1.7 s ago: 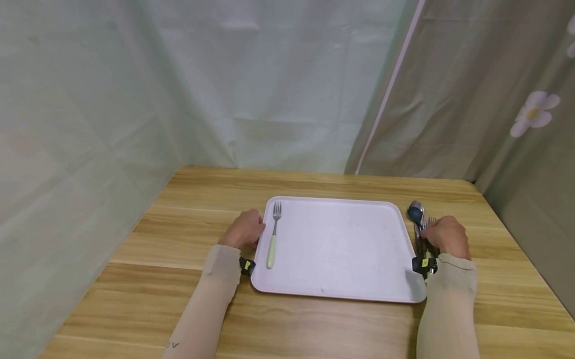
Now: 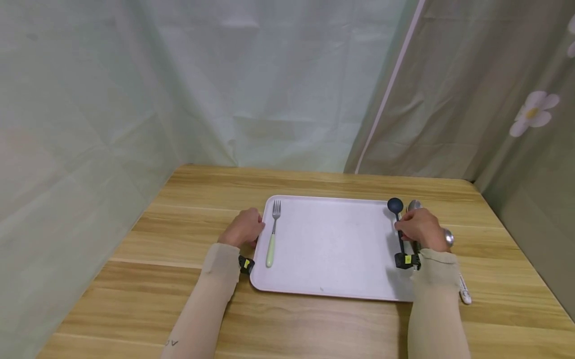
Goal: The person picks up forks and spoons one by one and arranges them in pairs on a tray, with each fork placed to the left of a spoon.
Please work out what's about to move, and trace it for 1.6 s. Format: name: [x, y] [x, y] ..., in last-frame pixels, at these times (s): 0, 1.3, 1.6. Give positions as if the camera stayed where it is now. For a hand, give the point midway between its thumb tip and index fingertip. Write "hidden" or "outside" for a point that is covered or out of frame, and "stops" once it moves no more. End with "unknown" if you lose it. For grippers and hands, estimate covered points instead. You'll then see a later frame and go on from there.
black long-handled spoon: [399, 228] [383, 227] hidden
right hand: [389, 228] [373, 224] unknown

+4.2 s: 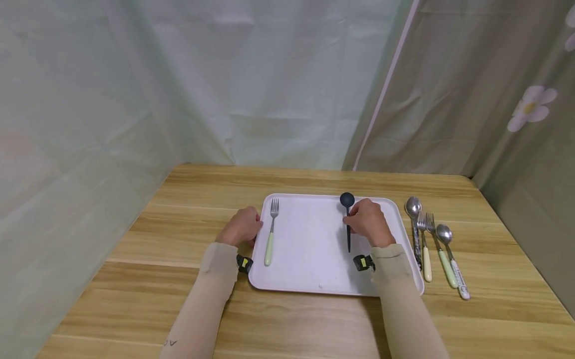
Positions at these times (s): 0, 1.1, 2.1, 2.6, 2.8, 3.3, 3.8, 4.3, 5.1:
black long-handled spoon: [349, 221] [336, 223] [326, 222] [323, 223] [320, 223] [315, 223] [310, 224] [303, 227] [298, 228]
right hand: [337, 221] [325, 224] [315, 224] [310, 224] [308, 224] [304, 224] [299, 226] [292, 230] [286, 232]

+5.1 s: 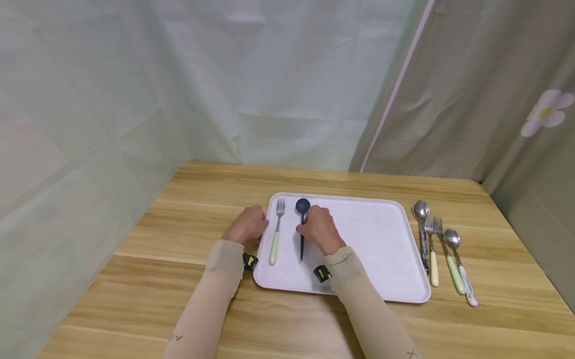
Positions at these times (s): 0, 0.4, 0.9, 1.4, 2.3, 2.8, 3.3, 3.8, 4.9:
black long-handled spoon: [303, 228] [297, 229] [294, 230] [292, 231] stops
right hand: [291, 232] [286, 232] [284, 233] [282, 234] [278, 234] [278, 234] [278, 234] [278, 232] [291, 234]

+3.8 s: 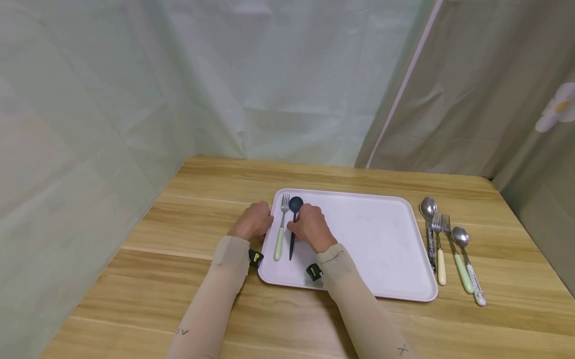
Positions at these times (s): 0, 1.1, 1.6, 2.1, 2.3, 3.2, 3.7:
right hand: [283, 228] [296, 230] [307, 228] [319, 225] [326, 222] [354, 214] unknown

